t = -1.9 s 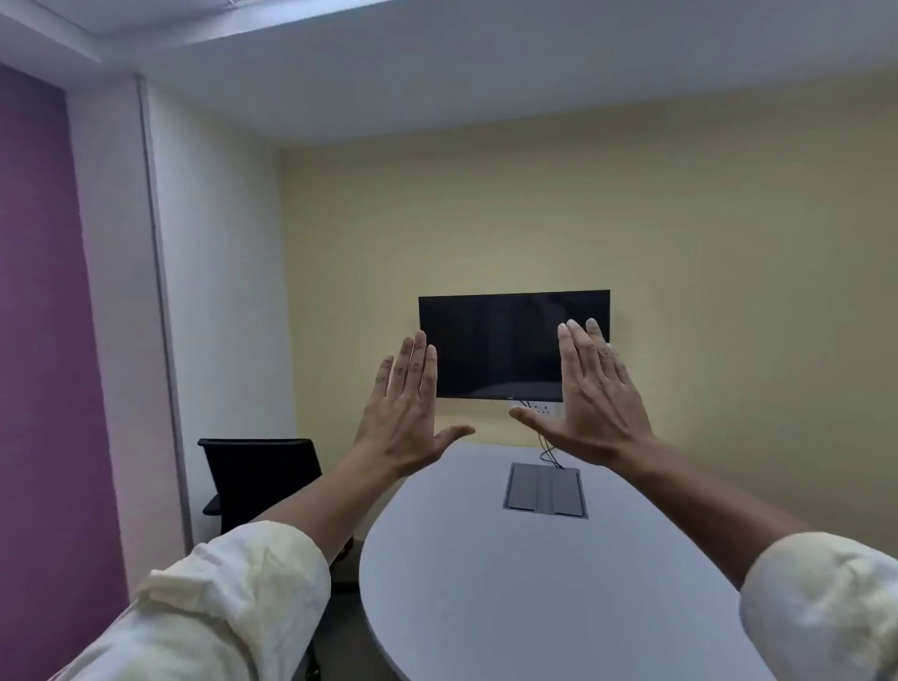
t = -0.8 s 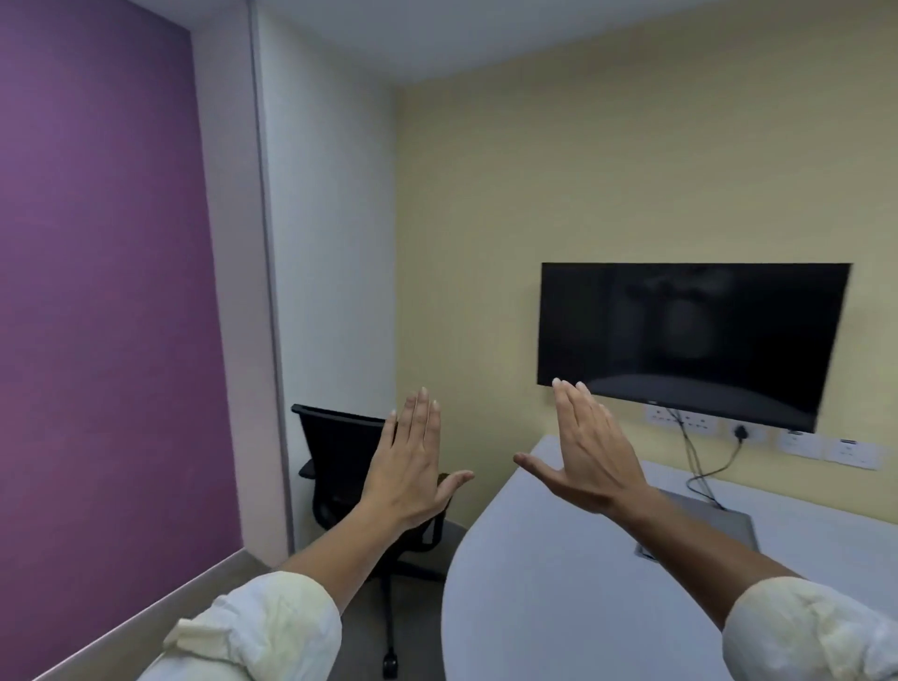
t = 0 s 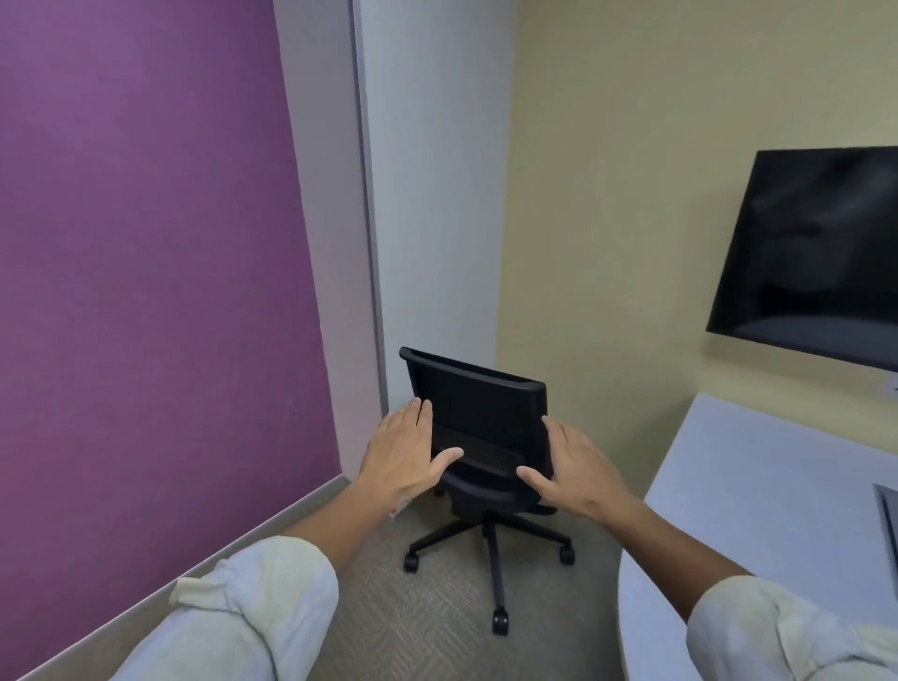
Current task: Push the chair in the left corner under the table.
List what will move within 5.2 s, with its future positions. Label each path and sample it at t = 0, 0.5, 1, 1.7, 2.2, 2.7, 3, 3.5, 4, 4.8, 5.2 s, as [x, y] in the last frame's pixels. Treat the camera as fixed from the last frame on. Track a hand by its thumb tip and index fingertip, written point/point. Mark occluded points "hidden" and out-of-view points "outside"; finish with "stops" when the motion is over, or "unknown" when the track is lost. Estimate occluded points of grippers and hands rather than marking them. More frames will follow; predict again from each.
black office chair: [484, 449] [484, 449] [465, 417] [427, 430] [433, 429] [465, 405] [492, 399] [545, 382] [568, 358] [606, 354] [598, 350]
left hand: [462, 443]/[427, 396] [449, 386]/[438, 353] [432, 381]/[431, 373] [397, 389]/[391, 385] [416, 382]/[411, 376] [460, 364]/[460, 362] [490, 360]/[490, 359] [548, 354]/[548, 350] [587, 341]/[587, 338] [635, 347]/[636, 347] [634, 349]/[635, 347]
right hand: [520, 463]/[548, 414] [497, 397]/[510, 371] [487, 398]/[504, 395] [450, 420]/[460, 428] [446, 421]/[451, 428] [473, 402]/[474, 409] [496, 395]/[498, 404] [542, 382]/[542, 385] [564, 364]/[562, 367] [614, 368]/[611, 370] [614, 366]/[609, 370]

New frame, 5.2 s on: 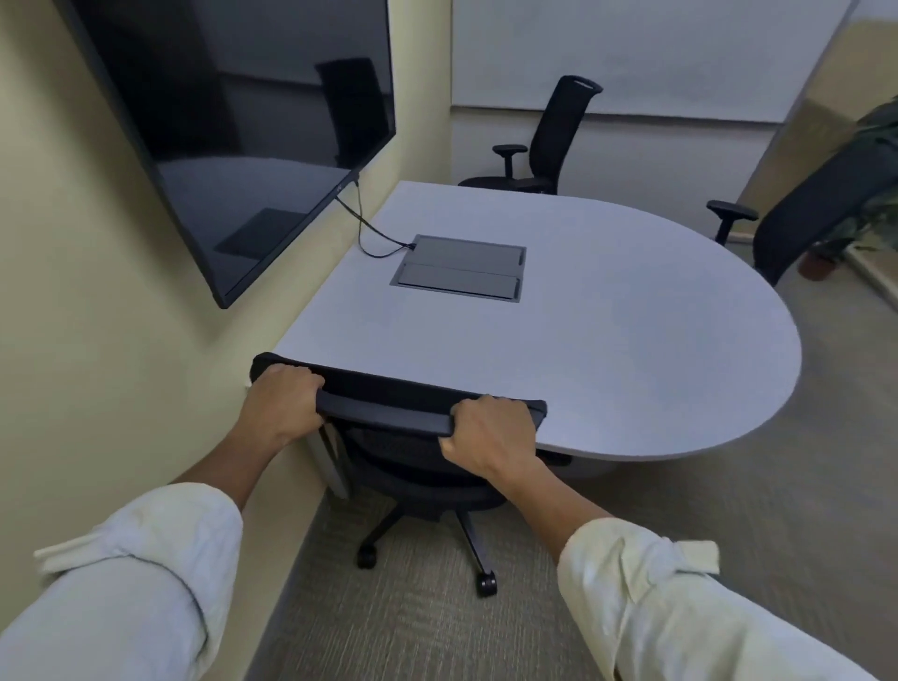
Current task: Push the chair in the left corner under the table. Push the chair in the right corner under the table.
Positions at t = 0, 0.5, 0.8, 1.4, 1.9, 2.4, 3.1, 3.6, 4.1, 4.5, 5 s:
black office chair: [410, 463] [431, 435] stops
black office chair: [797, 236] [797, 236] [797, 236] [797, 236] [797, 236] [797, 236] [797, 236] [817, 229] [868, 243] outside outside
left hand: [306, 415]/[307, 410] [518, 423]/[494, 369] [764, 397]/[698, 326] outside outside outside outside outside outside outside outside
right hand: [448, 432]/[465, 440] [605, 442]/[617, 389] [840, 433]/[865, 377] outside outside outside outside outside outside outside outside

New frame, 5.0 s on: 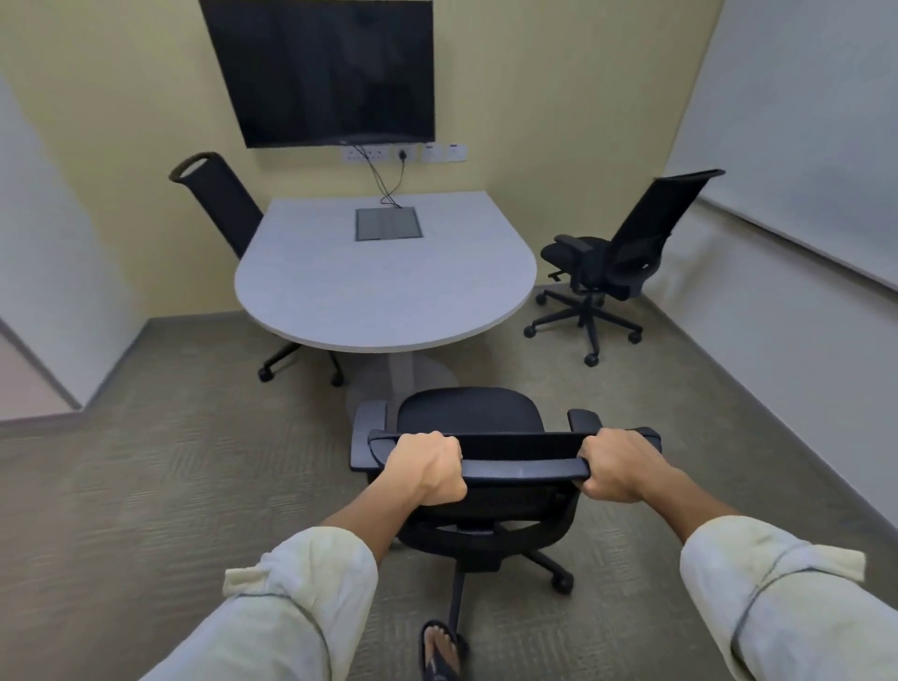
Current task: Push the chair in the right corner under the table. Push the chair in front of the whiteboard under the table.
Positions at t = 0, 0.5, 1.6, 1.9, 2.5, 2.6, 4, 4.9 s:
black office chair: [484, 498] [441, 464] [414, 404] [412, 405] [426, 416] stops
left hand: [448, 480]/[444, 479] [389, 435]/[384, 436] [360, 323]/[355, 323] [359, 324]/[354, 324] [456, 256]/[424, 258] [476, 243]/[446, 244] [698, 161]/[674, 164] [713, 166]/[693, 168]
right hand: [582, 476]/[600, 477] [514, 427]/[519, 426] [455, 317]/[462, 316] [452, 318]/[463, 314] [484, 258]/[488, 257] [507, 252]/[510, 249] [728, 184]/[740, 167] [734, 170]/[736, 157]

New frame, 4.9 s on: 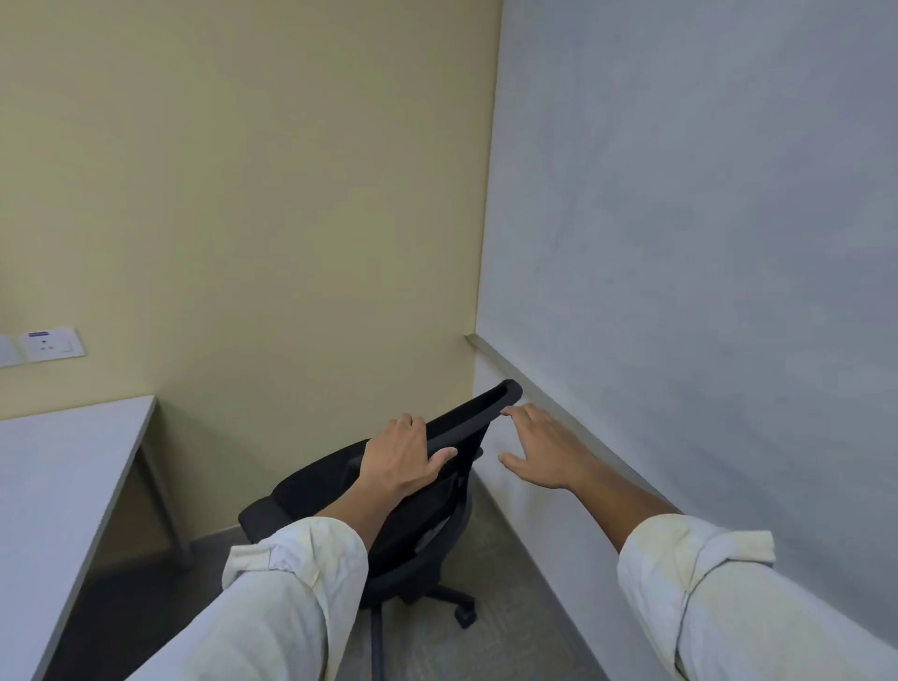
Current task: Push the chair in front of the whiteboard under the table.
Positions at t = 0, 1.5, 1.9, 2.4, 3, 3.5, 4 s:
black office chair: [414, 517] [323, 573] [261, 572] [205, 554] [160, 554] [165, 551] [157, 549]
left hand: [451, 443]/[415, 436] [364, 501]/[348, 514] [281, 482]/[273, 496] [220, 448]/[218, 453] [171, 428]/[172, 429] [177, 422]/[181, 423] [171, 419]/[171, 421]
right hand: [503, 450]/[506, 407] [429, 435]/[435, 428] [340, 416]/[344, 411] [267, 390]/[270, 384] [209, 374]/[211, 366] stops

